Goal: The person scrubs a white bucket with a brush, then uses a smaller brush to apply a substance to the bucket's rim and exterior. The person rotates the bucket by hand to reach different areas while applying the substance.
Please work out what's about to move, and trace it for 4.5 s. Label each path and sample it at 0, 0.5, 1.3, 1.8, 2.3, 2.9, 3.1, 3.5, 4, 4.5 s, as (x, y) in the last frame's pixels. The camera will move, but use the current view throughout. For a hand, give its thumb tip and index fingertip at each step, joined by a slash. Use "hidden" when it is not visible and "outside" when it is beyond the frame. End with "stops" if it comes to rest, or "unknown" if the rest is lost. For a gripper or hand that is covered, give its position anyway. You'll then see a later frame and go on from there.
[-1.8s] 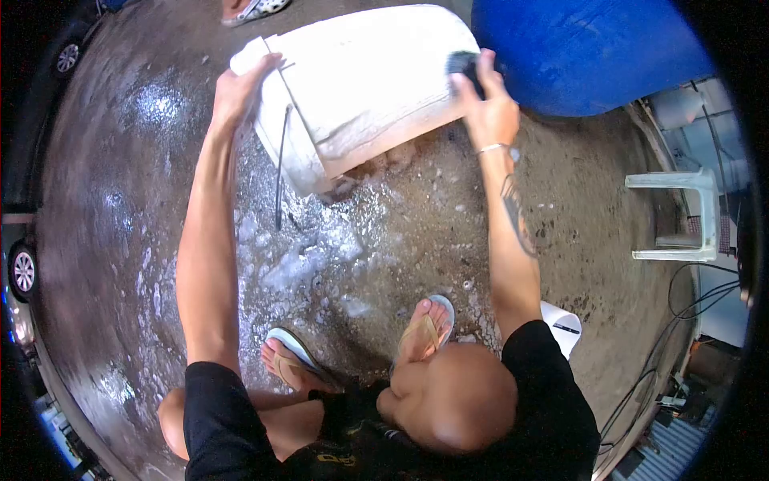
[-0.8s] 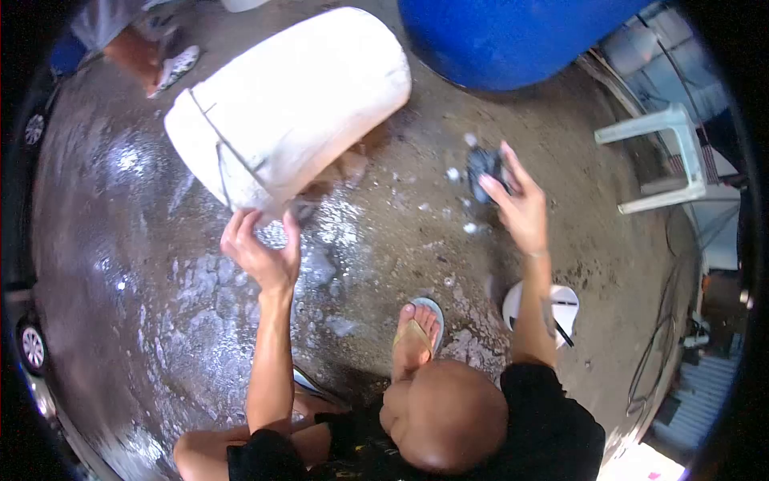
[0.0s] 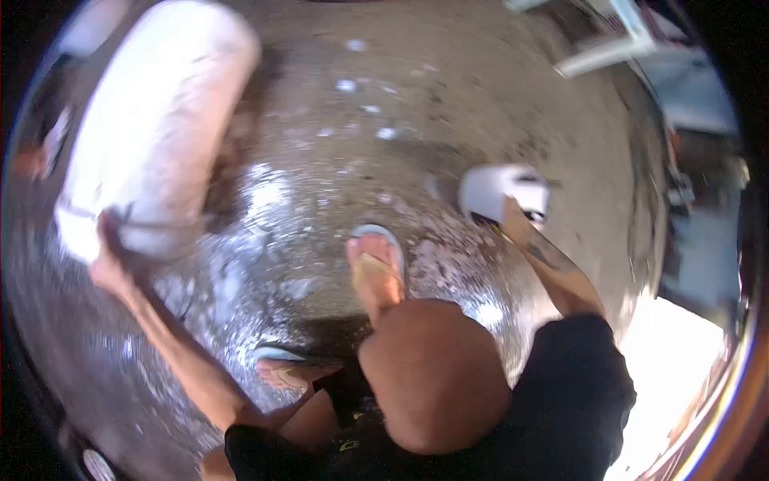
large white bucket: (156, 132) (145, 171) (144, 164) (144, 163) (147, 150) (142, 161) (143, 154) (145, 152) (139, 156) (149, 151)
black scrub brush: (478, 171) (520, 223) outside (132, 75) (146, 194) (235, 36) (154, 199) (171, 224) (157, 209) (235, 204)
left hand: (98, 208)/(100, 205) (116, 219)/(106, 220) (144, 231)/(126, 230) (146, 228)/(129, 229) (133, 225)/(120, 221) (118, 216)/(108, 213) (111, 213)/(105, 211) (101, 207)/(99, 205) (95, 207)/(93, 204) (102, 216)/(90, 215)
right hand: (498, 207)/(502, 204) (520, 247)/(515, 224) (194, 20)/outside (139, 97)/(134, 71) (163, 207)/(137, 167) (227, 51)/(243, 6) (172, 213)/(143, 171) (183, 245)/(154, 200) (168, 234)/(144, 182) (243, 230)/(216, 187)

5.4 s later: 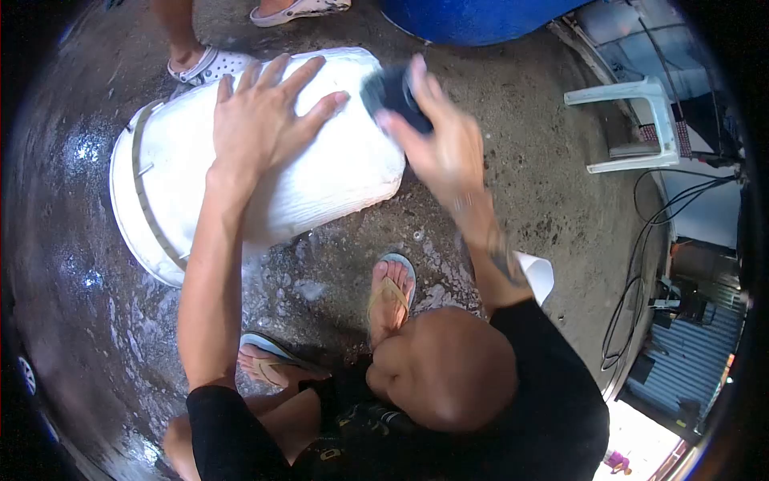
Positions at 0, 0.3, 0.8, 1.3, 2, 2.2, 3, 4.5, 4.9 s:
large white bucket: (258, 162) (258, 170) (255, 173) (252, 185) (249, 168) (254, 155) (253, 138) (251, 119) (269, 119)
black scrub brush: (394, 96) (386, 71) (389, 73) (401, 138) (397, 179) (375, 59) (388, 167) (378, 155) (413, 145)
left hand: (343, 103)/(314, 55) (347, 108)/(319, 60) (354, 119)/(329, 66) (359, 135)/(330, 81) (346, 96)/(308, 48) (342, 70)/(309, 34) (331, 49)/(305, 21) (310, 29)/(288, 12) (167, 107)/(140, 86)
right hand: (382, 119)/(418, 60) (376, 89)/(413, 40) (376, 88)/(409, 46) (394, 159)/(409, 96) (388, 198)/(414, 147) (362, 85)/(399, 39) (372, 179)/(412, 144) (361, 170)/(395, 136) (417, 140)/(407, 138)

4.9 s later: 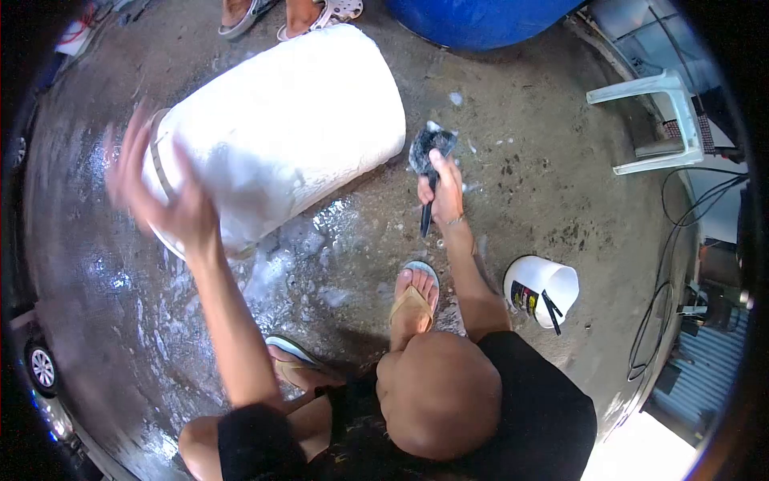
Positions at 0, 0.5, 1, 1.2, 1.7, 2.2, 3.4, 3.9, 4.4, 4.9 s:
large white bucket: (276, 138) (255, 159) (254, 184) (252, 175) (252, 175) (254, 175) (248, 174) (250, 161) (244, 162) (241, 163)
black scrub brush: (430, 154) (415, 107) (307, 62) (369, 153) (357, 151) (313, 43) (346, 81) (313, 42) (339, 85) (330, 122)
left hand: (180, 133)/(154, 113) (159, 191)/(148, 196) (289, 138)/(249, 78) (301, 129)/(266, 68) (286, 118)/(260, 65) (289, 116)/(263, 61) (273, 95)/(259, 58) (259, 76)/(249, 54) (260, 69)/(252, 47) (261, 65)/(252, 47)
right hand: (433, 148)/(424, 146) (410, 98)/(409, 96) (301, 82)/(296, 30) (364, 173)/(360, 126) (349, 169)/(346, 117) (308, 60)/(304, 16) (334, 92)/(350, 42) (307, 59)/(318, 14) (330, 97)/(335, 54) (320, 144)/(325, 100)

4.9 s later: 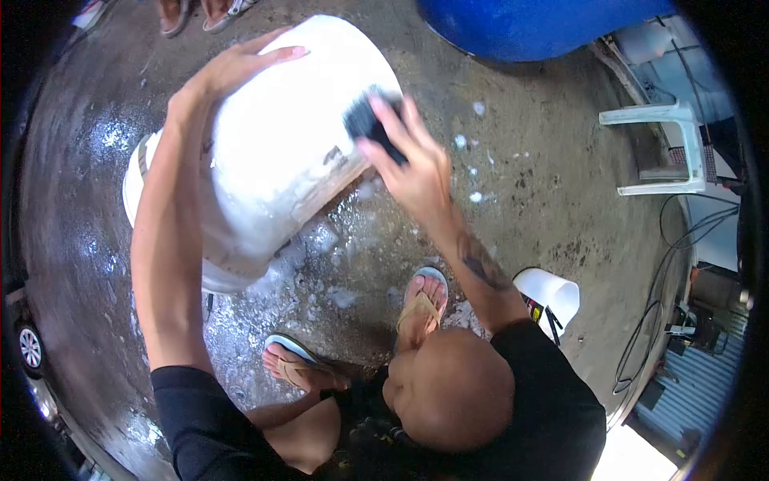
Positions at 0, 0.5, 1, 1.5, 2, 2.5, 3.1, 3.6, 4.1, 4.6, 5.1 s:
large white bucket: (264, 154) (264, 148) (270, 143) (260, 149) (248, 186) (250, 197) (251, 176) (226, 162) (238, 160) (235, 155) (234, 153)
black scrub brush: (375, 123) (408, 113) (410, 150) (415, 127) (382, 106) (260, 54) (315, 44) (266, 58) (297, 17) (297, 18) (366, 119)
left hand: (301, 50)/(286, 30) (294, 51)/(282, 32) (281, 41)/(276, 28) (166, 280)/(153, 268) (152, 225)/(147, 234) (152, 229)/(141, 235) (136, 204)/(132, 219) (218, 86)/(208, 64) (252, 86)/(233, 56) (256, 86)/(238, 55) (252, 76)/(235, 47)
right hand: (361, 144)/(373, 99) (393, 124)/(417, 86) (402, 154)/(435, 120) (419, 114)/(407, 130) (372, 121)/(387, 62) (254, 63)/(250, 34) (301, 53)/(302, 18) (261, 78)/(260, 31) (290, 14)/outside (290, 18)/outside (359, 129)/(368, 83)

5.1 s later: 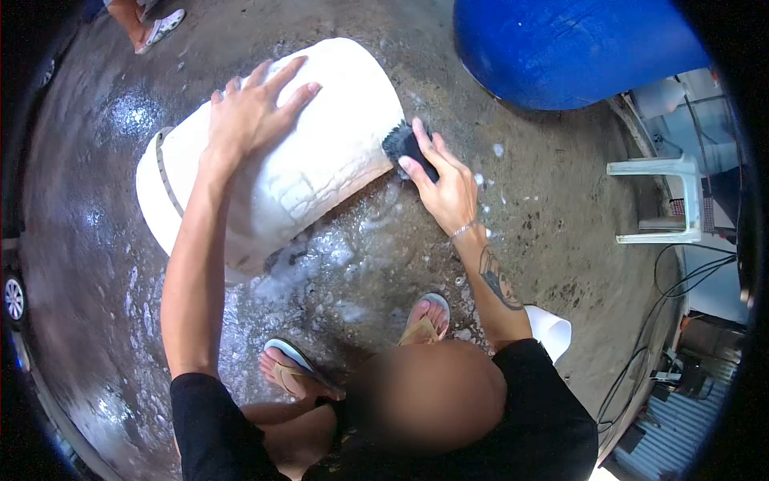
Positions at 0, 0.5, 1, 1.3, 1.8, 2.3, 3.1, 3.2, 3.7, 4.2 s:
large white bucket: (270, 156) (261, 158) (256, 145) (250, 138) (255, 138) (251, 143) (249, 141) (249, 144) (255, 133) (264, 138)
black scrub brush: (408, 149) (358, 108) (377, 87) (379, 97) (358, 56) (354, 79) (325, 73) (299, 30) (400, 141) (410, 110)
left hand: (312, 88)/(297, 54) (301, 79)/(288, 52) (279, 51)/(270, 34) (265, 43)/(264, 32) (272, 39)/(261, 35) (282, 40)/(268, 39) (278, 38)/(273, 28) (272, 47)/(266, 40) (263, 36)/(243, 41) (216, 224)/(188, 224)
right hand: (401, 157)/(415, 117) (348, 125)/(359, 78) (365, 93)/(393, 57) (368, 96)/(395, 63) (357, 52)/(372, 18) (341, 93)/(367, 52) (308, 88)/(327, 46) (287, 41)/(305, 6) (393, 139)/(428, 119) (417, 96)/(400, 105)

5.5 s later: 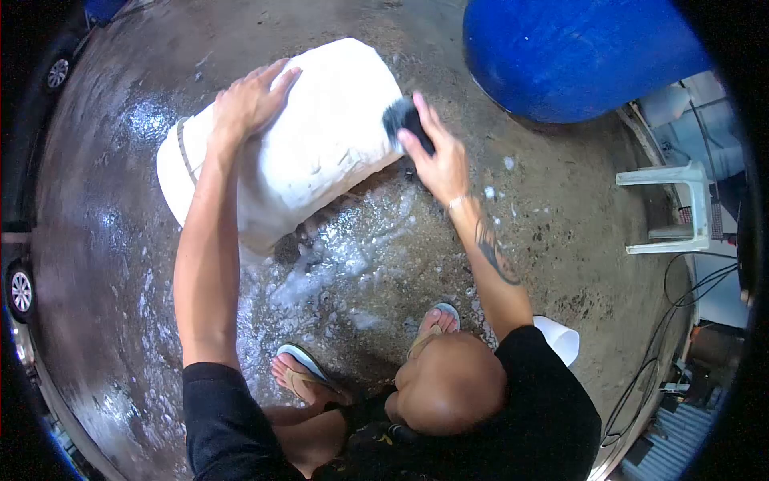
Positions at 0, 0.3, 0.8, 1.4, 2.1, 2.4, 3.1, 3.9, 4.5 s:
large white bucket: (282, 144) (285, 144) (276, 142) (276, 156) (312, 152) (362, 156) (343, 174) (352, 179) (328, 194)
black scrub brush: (408, 124) (393, 78) (400, 132) (439, 224) (558, 361) (560, 361) (571, 361) hidden hidden
small white pail with label: (555, 340) (555, 340) (555, 340) (555, 340) (555, 340) (555, 340) (555, 340) (526, 311) (517, 308)
left hand: (295, 70)/(279, 58) (294, 67)/(278, 53) (284, 65)/(276, 47) (225, 84)/(220, 78) (227, 182)/(204, 171) (252, 151)/(236, 136) (226, 136)/(219, 113) (263, 97)/(248, 74) (225, 136)/(220, 109)
right hand: (401, 131)/(418, 90) (382, 80)/(406, 42) (396, 132)/(419, 106) (434, 234)/(457, 199) (554, 368)/(569, 344) (460, 403)/(465, 393) (449, 430)/(465, 426) (522, 303)/(523, 305) (554, 297)/(552, 281)

